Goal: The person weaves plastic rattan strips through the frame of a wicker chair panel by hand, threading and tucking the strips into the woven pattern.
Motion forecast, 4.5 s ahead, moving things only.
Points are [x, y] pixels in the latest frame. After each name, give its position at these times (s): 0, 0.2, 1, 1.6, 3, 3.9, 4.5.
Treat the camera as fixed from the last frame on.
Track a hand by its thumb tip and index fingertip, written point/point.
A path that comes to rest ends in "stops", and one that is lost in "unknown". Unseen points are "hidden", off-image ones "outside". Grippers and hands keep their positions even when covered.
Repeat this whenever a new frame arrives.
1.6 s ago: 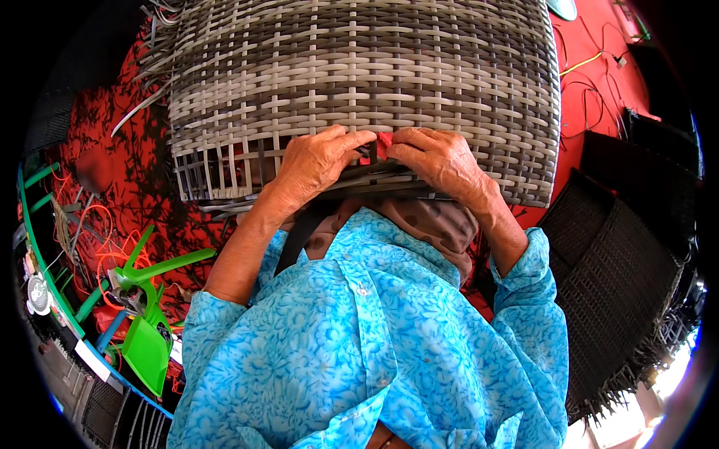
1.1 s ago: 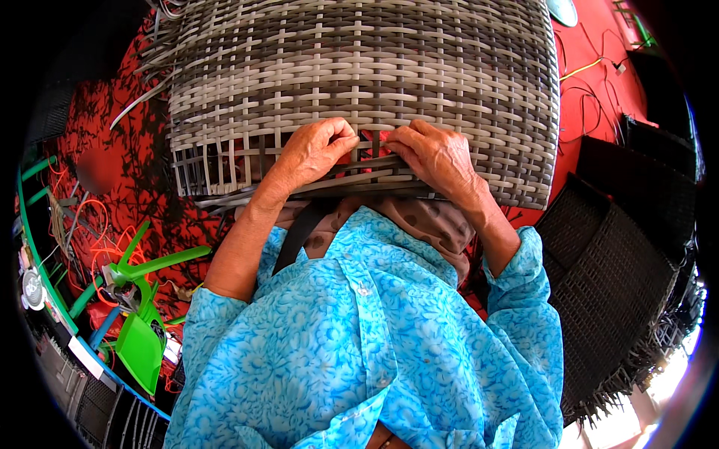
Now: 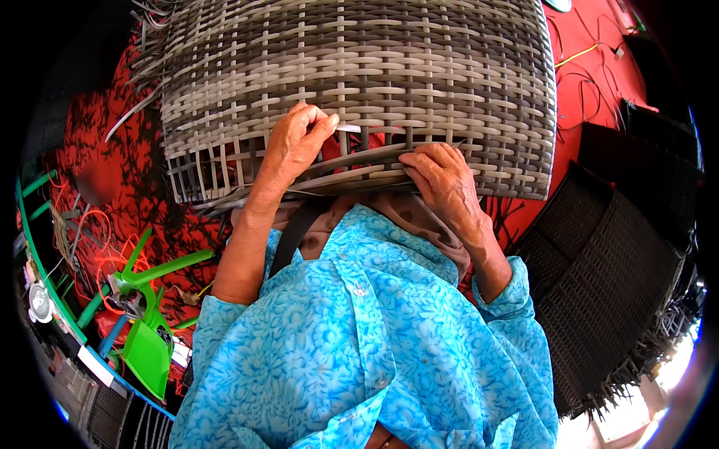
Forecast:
light grey rattan strip: [349, 128] [354, 130] [324, 126] [334, 125] [284, 130] stops
dark brown rattan strip: [357, 156] [360, 156] [323, 170] [285, 177] stops
left hand: [339, 117]/[323, 129] [347, 124]/[328, 133] [286, 175]/[283, 169] [314, 151]/[315, 143] [260, 154]/[257, 142] [265, 152]/[260, 148] [263, 124]/[253, 132]
right hand: [411, 165]/[405, 155] [408, 159]/[399, 145] [360, 137]/[353, 125] [359, 135]/[355, 124] [314, 143]/[308, 134] [315, 142]/[309, 133] [298, 137]/[296, 128]

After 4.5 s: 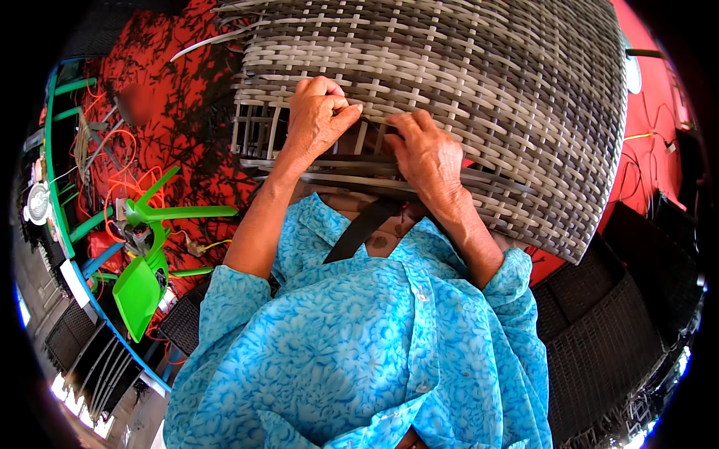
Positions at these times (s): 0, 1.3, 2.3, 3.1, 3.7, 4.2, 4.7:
light grey rattan strip: [368, 116] [290, 114] [329, 114] stops
dark brown rattan strip: [357, 164] [357, 164] [354, 170] [344, 167] [351, 166] [411, 167] [401, 167]
left hand: [357, 107]/[343, 109] [199, 101]/[201, 102] [343, 130]/[341, 119] [293, 144]/[268, 115] [272, 118]/[255, 99] [414, 148]/[440, 130] [358, 112]/[377, 91]
right hand: [390, 133]/[392, 124] [367, 130]/[366, 125] [372, 178]/[376, 159] [375, 181]/[383, 145] [370, 190]/[379, 155] [397, 210]/[399, 190] [405, 213]/[407, 193]

